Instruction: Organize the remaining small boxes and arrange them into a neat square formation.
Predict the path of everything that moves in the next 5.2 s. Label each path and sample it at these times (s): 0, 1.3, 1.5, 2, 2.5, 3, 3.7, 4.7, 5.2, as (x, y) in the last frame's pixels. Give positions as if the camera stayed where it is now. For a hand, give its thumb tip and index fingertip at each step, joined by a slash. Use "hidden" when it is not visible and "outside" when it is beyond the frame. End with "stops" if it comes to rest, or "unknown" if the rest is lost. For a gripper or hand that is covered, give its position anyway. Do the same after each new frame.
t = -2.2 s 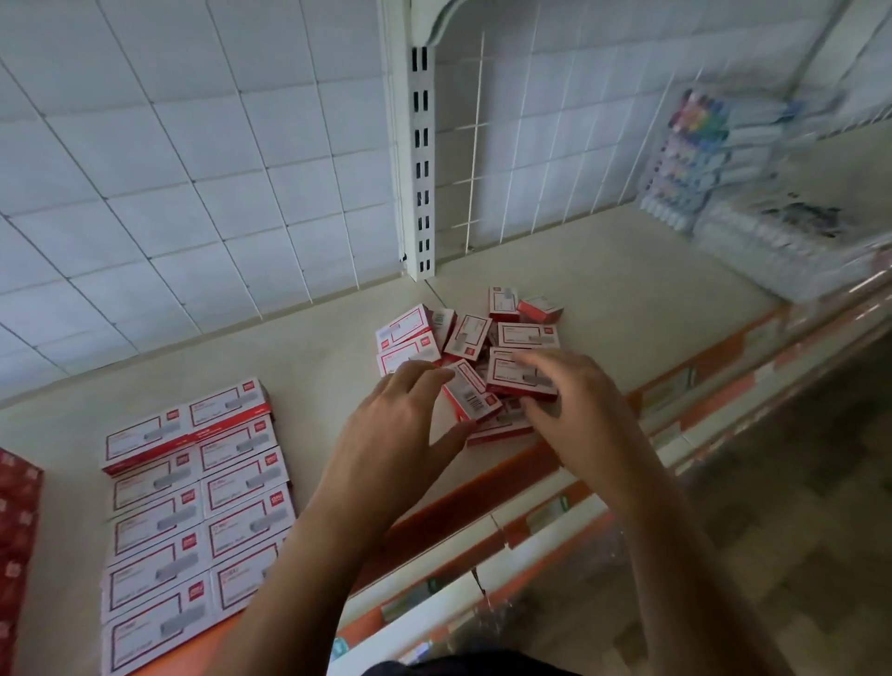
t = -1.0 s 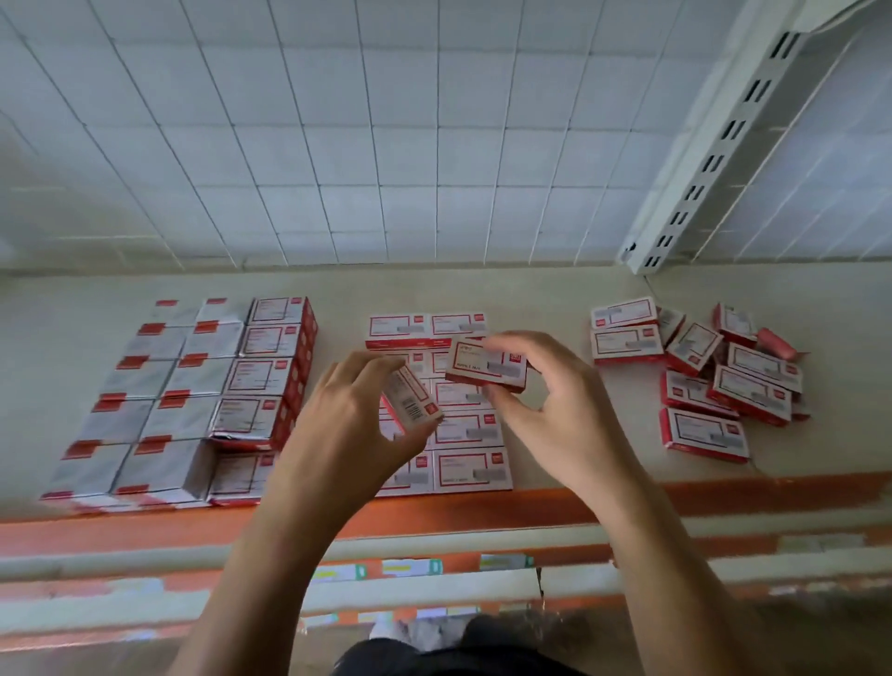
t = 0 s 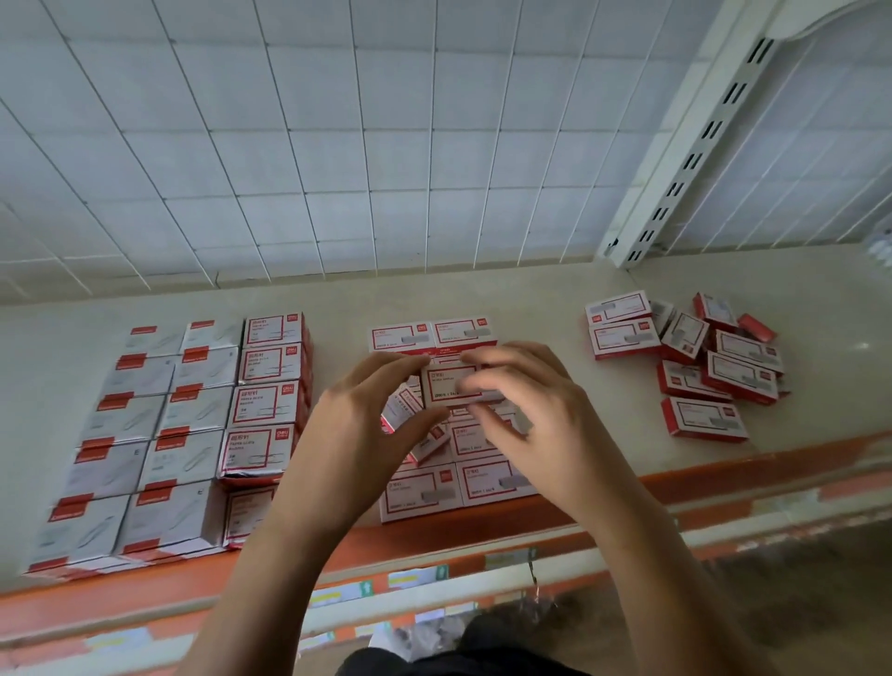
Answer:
small red and white staple box: (414, 421) (446, 395) (434, 396) (399, 366) (402, 368) (405, 366) (416, 363) (406, 366) (406, 366)
small red and white staple box: (460, 383) hidden hidden hidden (462, 361) stops
left hand: (446, 413)/(430, 356) (424, 436)/(419, 377) (415, 435)/(409, 378) (395, 420)/(376, 354) (401, 399)/(389, 356) (412, 389)/(414, 365) (433, 381)/(425, 340) (674, 423)/(668, 378) (720, 447)/(728, 401)
right hand: (476, 406)/(470, 381) (458, 416)/(452, 368) (447, 418)/(444, 374) (415, 382)/(410, 366) (440, 366)/(441, 344) (483, 374)/(478, 356) (465, 374)/(452, 340) (707, 416)/(708, 376) (771, 402)/(766, 365)

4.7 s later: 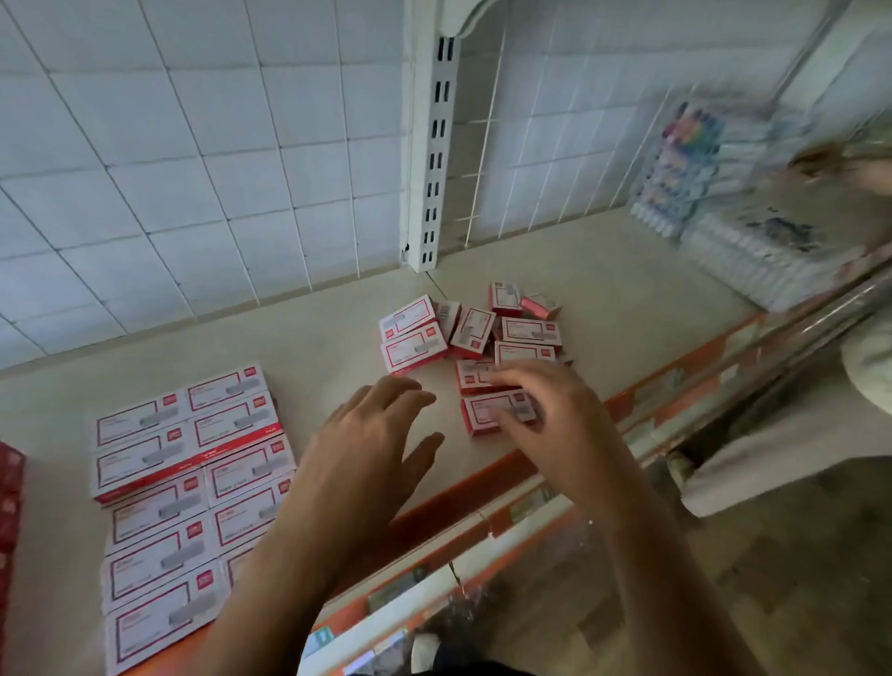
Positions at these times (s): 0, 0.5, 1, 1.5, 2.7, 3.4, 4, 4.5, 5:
small red and white staple box: (498, 410) (513, 407) (490, 412) (422, 416) (152, 511) (160, 497) (165, 492) (151, 496) (151, 496)
small red and white staple box: (524, 357) (529, 359) (522, 360) (496, 373) (248, 463) stops
left hand: (449, 435)/(443, 388) (514, 438)/(515, 389) (493, 427)/(495, 374) (421, 453)/(419, 394) (160, 555)/(144, 486) (161, 533)/(149, 496) (182, 518)/(174, 477) (199, 515)/(183, 460) (437, 456)/(432, 416)
right hand: (490, 414)/(487, 372) (546, 381)/(541, 345) (525, 384)/(526, 346) (491, 393)/(488, 354) (258, 491)/(238, 457) (264, 485)/(244, 458) (253, 484)/(239, 463) (257, 482)/(252, 434) (468, 401)/(464, 366)

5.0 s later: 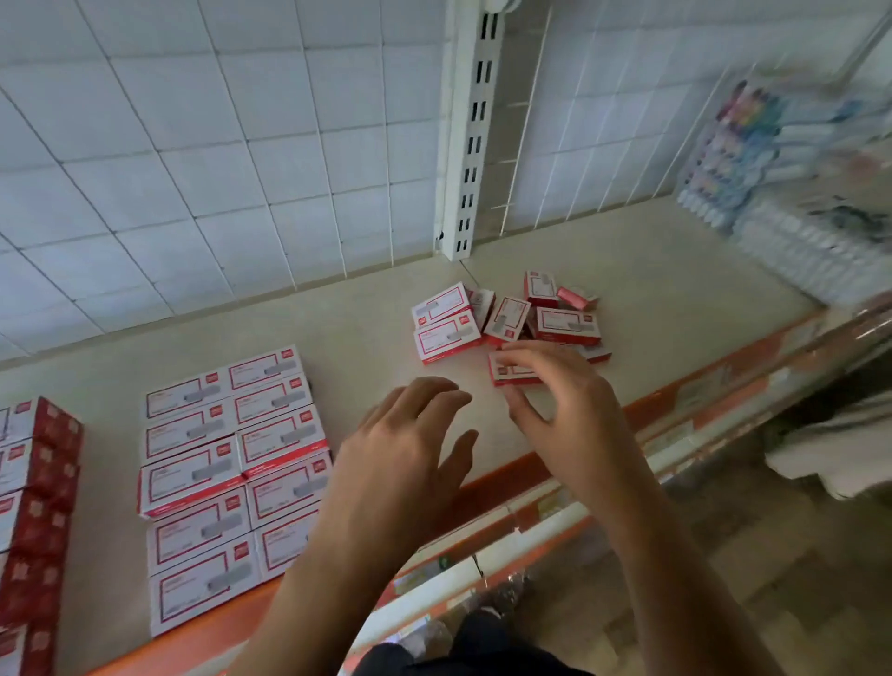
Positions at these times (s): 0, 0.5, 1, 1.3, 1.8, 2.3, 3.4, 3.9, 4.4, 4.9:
small red and white staple box: (513, 367) (540, 365) (540, 372) (504, 382) (242, 464) (174, 515) (165, 545) (189, 510) (171, 522) (191, 524)
small red and white staple box: (566, 325) (559, 324) (571, 340) (546, 346) (336, 403) (286, 481) hidden (233, 512) (233, 512) (252, 500)
left hand: (471, 443)/(466, 403) (539, 397)/(536, 362) (533, 412)/(541, 377) (502, 414)/(502, 380) (246, 504)/(240, 452) (178, 554)/(168, 498) (142, 575)/(131, 507) (218, 550)/(181, 459) (172, 573)/(154, 480) (162, 579)/(140, 500)
right hand: (503, 390)/(500, 354) (569, 351)/(565, 309) (579, 357)/(575, 337) (553, 361)/(543, 330) (344, 434)/(330, 386) (293, 511)/(280, 470) (210, 539)/(178, 451) (191, 536)/(215, 463) (208, 541)/(199, 488) (221, 540)/(224, 497)

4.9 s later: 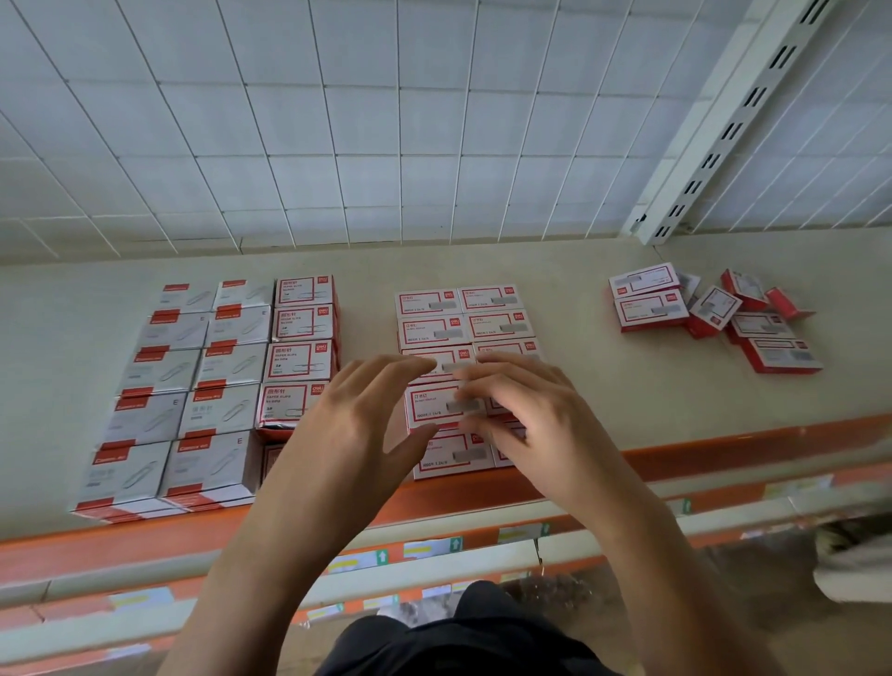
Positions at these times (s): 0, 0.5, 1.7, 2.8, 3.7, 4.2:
small red and white staple box: (445, 403) (447, 402) (464, 396) stops
left hand: (433, 436)/(431, 369) (433, 428)/(429, 400) (469, 374)/(458, 349) (485, 385)/(474, 336) (671, 330)/(663, 285) (659, 333)/(649, 292)
right hand: (469, 423)/(466, 391) (517, 416)/(517, 387) (531, 330)/(519, 307) (505, 382)/(487, 323) (722, 322)/(717, 292) (737, 326)/(710, 283)

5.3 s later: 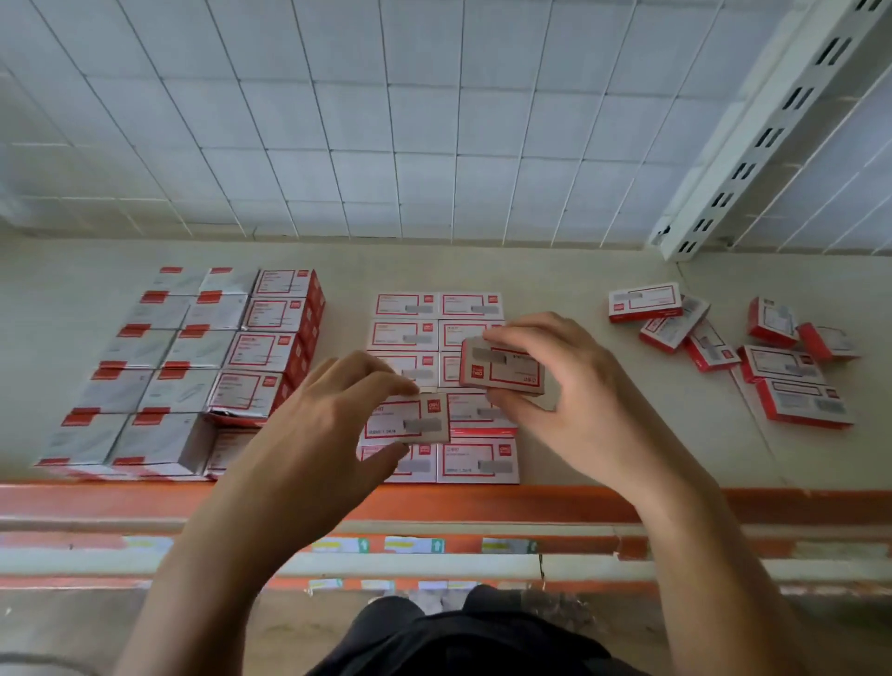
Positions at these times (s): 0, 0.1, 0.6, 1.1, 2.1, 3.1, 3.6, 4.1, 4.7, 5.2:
small red and white staple box: (406, 417) (399, 434) (395, 461) (395, 461) (395, 461) (395, 452) stops
small red and white staple box: (502, 367) (490, 372) (476, 408) (466, 439) (483, 454) (471, 454) stops
small red and white staple box: (644, 301) (644, 301) (644, 301) (644, 301) (644, 301) (644, 301) (644, 301) (644, 301) (654, 300) (625, 291)
left hand: (411, 454)/(416, 389) (403, 469)/(410, 402) (412, 490)/(408, 411) (429, 449)/(442, 392) (430, 482)/(428, 411) (402, 472)/(405, 450) (426, 465)/(412, 434) (610, 418)/(598, 383) (641, 318)/(650, 264) (609, 311)/(614, 268)
right hand: (494, 394)/(488, 332) (482, 400)/(476, 338) (472, 436)/(460, 372) (470, 437)/(460, 393) (487, 480)/(488, 437) (473, 489)/(465, 450) (475, 467)/(477, 423) (640, 423)/(646, 388) (722, 354)/(714, 323) (681, 349)/(652, 307)

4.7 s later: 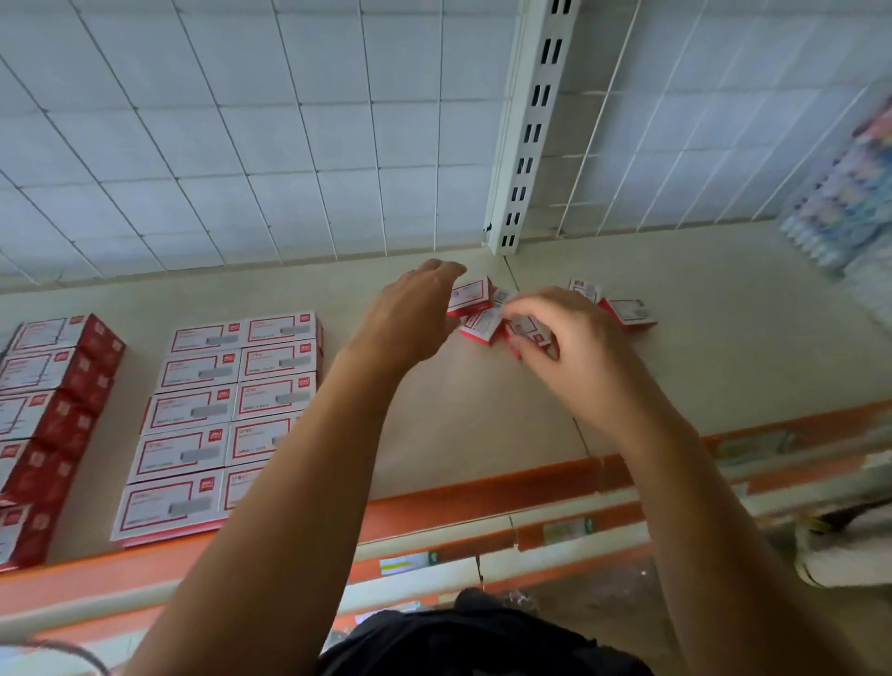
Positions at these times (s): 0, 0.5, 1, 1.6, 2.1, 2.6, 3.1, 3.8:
small red and white staple box: (468, 295) (419, 291) (236, 373) (119, 429) (119, 429) (119, 429) (119, 429) (109, 430)
small red and white staple box: (485, 319) (489, 319) (378, 332) (226, 389) (187, 373) (205, 364) (257, 316) (205, 324)
left hand: (458, 314)/(461, 261) (412, 313)/(414, 270) (263, 389)/(260, 333) (192, 433)/(182, 357) (173, 400)/(163, 323) (197, 395)/(191, 336) (161, 399)/(188, 348) (176, 449)/(178, 387)
right hand: (516, 339)/(506, 311) (498, 338)/(467, 302) (373, 361)/(354, 307) (233, 415)/(214, 352) (221, 371)/(218, 340) (246, 385)/(243, 344) (290, 329)/(284, 305) (197, 425)/(192, 383)

